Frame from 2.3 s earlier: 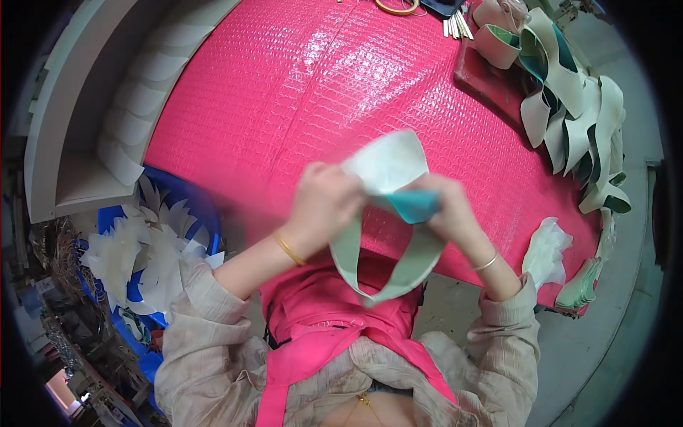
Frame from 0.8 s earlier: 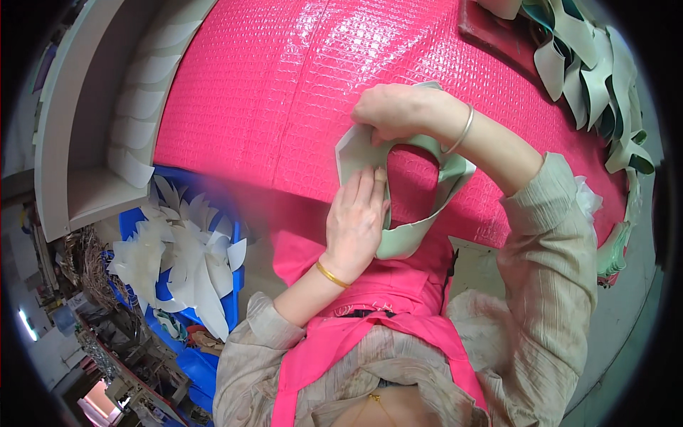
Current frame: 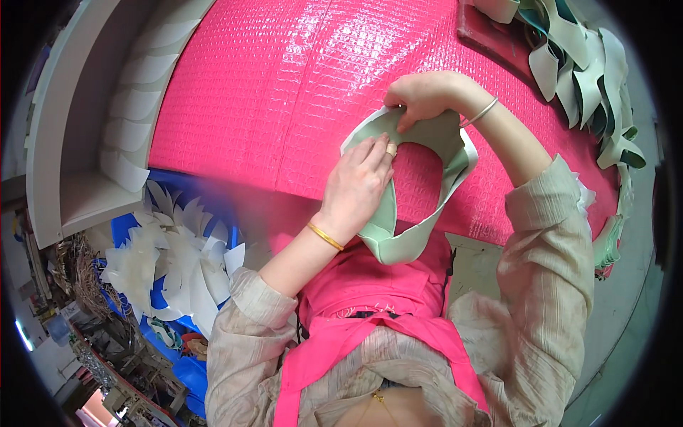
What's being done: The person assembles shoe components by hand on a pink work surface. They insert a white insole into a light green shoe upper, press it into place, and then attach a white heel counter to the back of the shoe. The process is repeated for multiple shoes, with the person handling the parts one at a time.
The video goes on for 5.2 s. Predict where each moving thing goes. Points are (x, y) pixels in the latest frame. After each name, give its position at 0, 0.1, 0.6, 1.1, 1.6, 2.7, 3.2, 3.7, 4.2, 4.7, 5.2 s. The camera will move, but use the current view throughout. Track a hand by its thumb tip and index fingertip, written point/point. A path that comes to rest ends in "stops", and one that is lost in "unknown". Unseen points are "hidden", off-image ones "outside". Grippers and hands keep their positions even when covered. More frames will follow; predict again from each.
light green shoe upper: (411, 176) (413, 179) (415, 165) (434, 147) (429, 168) (435, 158) (438, 151) (443, 150) (441, 168) (443, 160) (445, 149)
left hand: (387, 173)/(391, 144) (389, 172)/(393, 145) (398, 160)/(399, 140) (454, 213)/(456, 187) (408, 179)/(411, 147) (429, 155)/(429, 136) (431, 152)/(430, 138) (434, 154)/(434, 143) (488, 105)/(490, 89) (460, 112)/(453, 103) (435, 158)/(435, 137)
right hand: (405, 131)/(397, 112) (405, 128)/(397, 112) (425, 115)/(414, 106) (429, 136)/(416, 120) (417, 124)/(416, 108) (439, 111)/(435, 98) (467, 128)/(459, 108) (478, 134)/(473, 112) (473, 152)/(473, 149) (457, 138)/(459, 118) (461, 127)/(467, 122)

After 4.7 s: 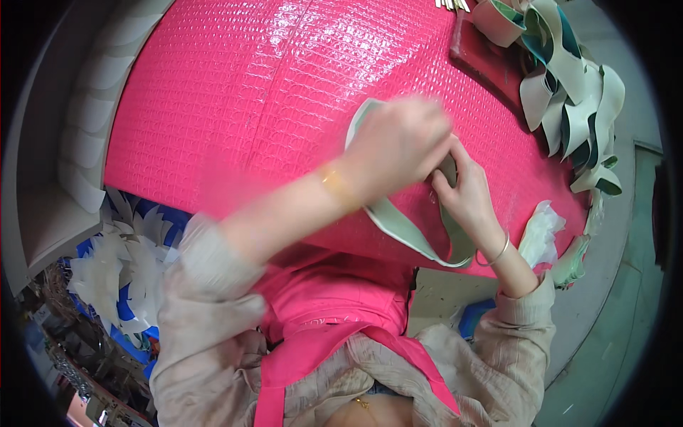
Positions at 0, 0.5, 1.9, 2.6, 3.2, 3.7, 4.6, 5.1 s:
light green shoe upper: (416, 197) (419, 183) (426, 181) (429, 187) (435, 184) (414, 188) (411, 183) (445, 180)
left hand: (442, 150)/(436, 140) (408, 195)/(410, 172) (423, 189)/(434, 165) (424, 193)/(443, 169) (430, 185)/(449, 167) (423, 184)/(447, 164) (391, 141)/(405, 110) (355, 239)/(351, 228)
right hand: (433, 172)/(438, 149) (439, 160)/(446, 154) (449, 166)/(459, 152) (453, 179)/(462, 155) (469, 204)/(473, 169) (455, 222)/(437, 192) (430, 163)/(427, 130) (484, 193)/(474, 161)

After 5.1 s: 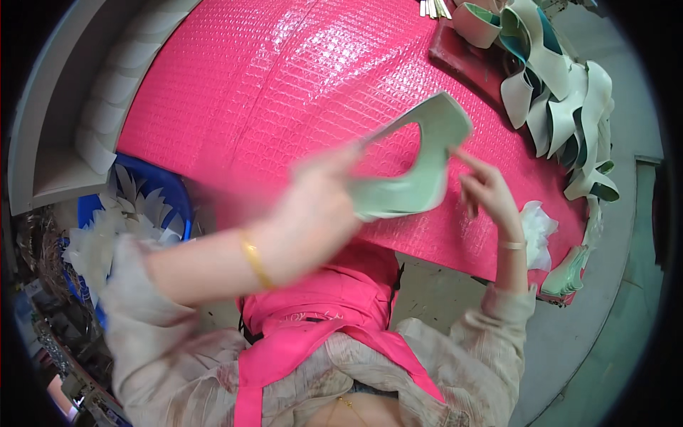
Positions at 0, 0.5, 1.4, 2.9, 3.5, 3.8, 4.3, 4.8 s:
light green shoe upper: (416, 160) (356, 157) (364, 155) (385, 63) (355, 108) (361, 122) (419, 159) (446, 152)
left hand: (327, 213)/(325, 205) (285, 191)/(301, 175) (275, 197)/(291, 187) (347, 98)/(356, 84) (355, 53)/(363, 72) (354, 44)/(363, 54) (407, 158)/(404, 167) (410, 191)/(401, 195)
right hand: (461, 179)/(450, 149) (343, 216)/(332, 162) (331, 220)/(318, 183) (385, 121)/(383, 115) (355, 170)/(367, 184) (355, 251)/(359, 229) (470, 134)/(446, 134) (475, 108)/(459, 123)

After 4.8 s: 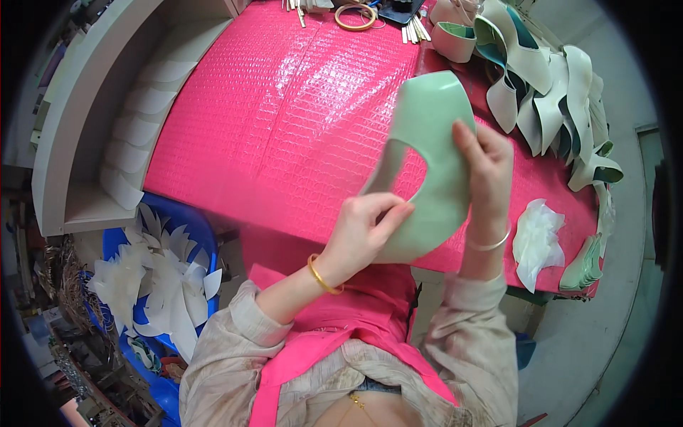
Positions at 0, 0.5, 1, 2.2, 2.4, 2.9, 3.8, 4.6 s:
light green shoe upper: (427, 165) (421, 175) (361, 165) (621, 232) (616, 266) (597, 256) (591, 265) (591, 265)
cream shoe upper with green heel: (455, 41) (455, 41) (455, 41) (455, 41) (455, 41) (455, 41) (508, 75) (466, 122)
cream shoe upper with teal lining: (520, 51) (520, 51) (520, 51) (520, 51) (520, 51) (520, 51) (538, 83) (521, 44)
left hand: (409, 206)/(404, 210) (399, 263)/(400, 246) (364, 229)/(372, 200) (261, 212)/(283, 193) (351, 239)/(371, 229) (413, 196)/(432, 188) (489, 79)/(489, 72) (450, 173)/(451, 170)
right hand: (452, 124)/(442, 139) (456, 121)/(430, 122) (422, 218)/(399, 194) (599, 246)/(596, 249) (607, 255)/(607, 258) (589, 259)/(591, 261) (556, 89)/(555, 89) (505, 49)/(503, 36)

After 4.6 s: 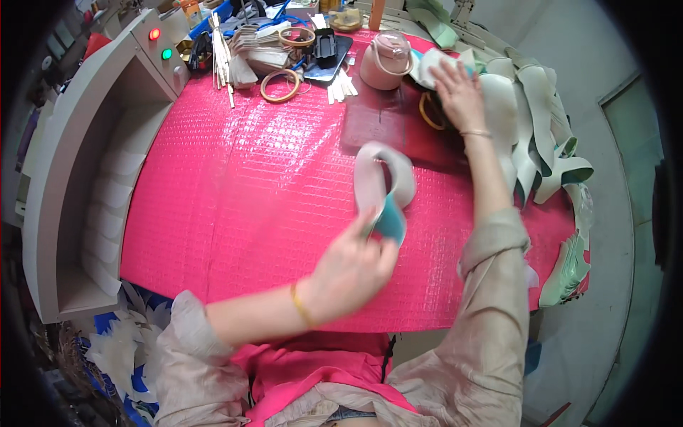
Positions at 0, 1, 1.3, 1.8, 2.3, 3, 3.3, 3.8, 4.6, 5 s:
cream shoe upper with green heel: (384, 192) (335, 289) (332, 314) (315, 256) stops
cream shoe upper with teal lining: (446, 73) (435, 84) stops
stack of thin white pieces: (495, 266) (495, 266) (495, 266) (495, 266) (495, 266) (497, 266) (498, 281) (489, 272) (492, 277) (492, 277)
left hand: (372, 251)/(372, 248) (297, 307)/(303, 288) (307, 337)/(314, 318) (285, 199)/(293, 168) (467, 302)/(476, 294) (464, 291)/(477, 283) (468, 290)/(470, 286) (485, 303)/(489, 296) (492, 297)/(512, 272) (498, 289)/(516, 263)
right hand: (431, 84)/(427, 69) (383, 271)/(389, 223) (353, 307)/(334, 284) (469, 307)/(469, 297) (480, 318)/(495, 297) (496, 308)/(499, 303) (485, 321)/(486, 314) (512, 286)/(517, 279) (512, 288)/(514, 289) (504, 291)/(512, 287)

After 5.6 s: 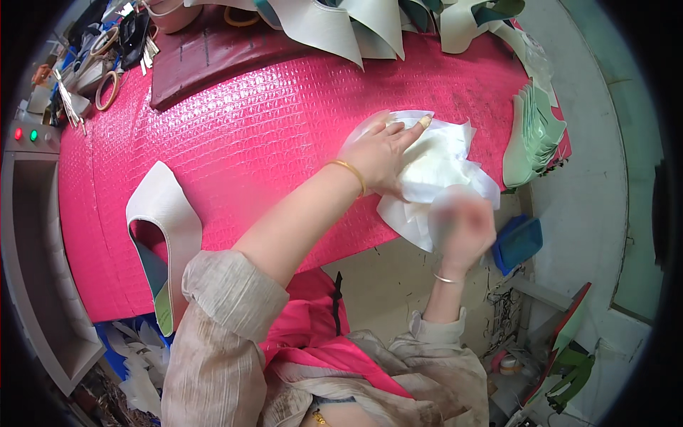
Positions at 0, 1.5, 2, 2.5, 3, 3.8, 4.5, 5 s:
cream shoe upper with green heel: (164, 235) (164, 235) (157, 281) (167, 283) (171, 283) (166, 288) (109, 212) (95, 217)
thin white toe reinforcement piece: (435, 184) (195, 233) (168, 257) (158, 254) (158, 249) (148, 255) (96, 176) (79, 189)
white heel counter: hidden hidden hidden hidden hidden hidden (41, 246) (27, 244)
left hand: (403, 198)/(427, 122) (117, 175)/(134, 182) (155, 282)/(137, 263) (143, 267)/(150, 275) (149, 267)/(142, 263) (125, 294)/(120, 275) (70, 246)/(71, 242) (29, 213)/(32, 211)
right hand: (457, 199)/(459, 198) (206, 211)/(198, 211) (169, 237)/(167, 242) (157, 234)/(172, 230) (156, 231)/(173, 225) (178, 270)/(154, 257) (107, 168)/(95, 158) (74, 180)/(86, 186)

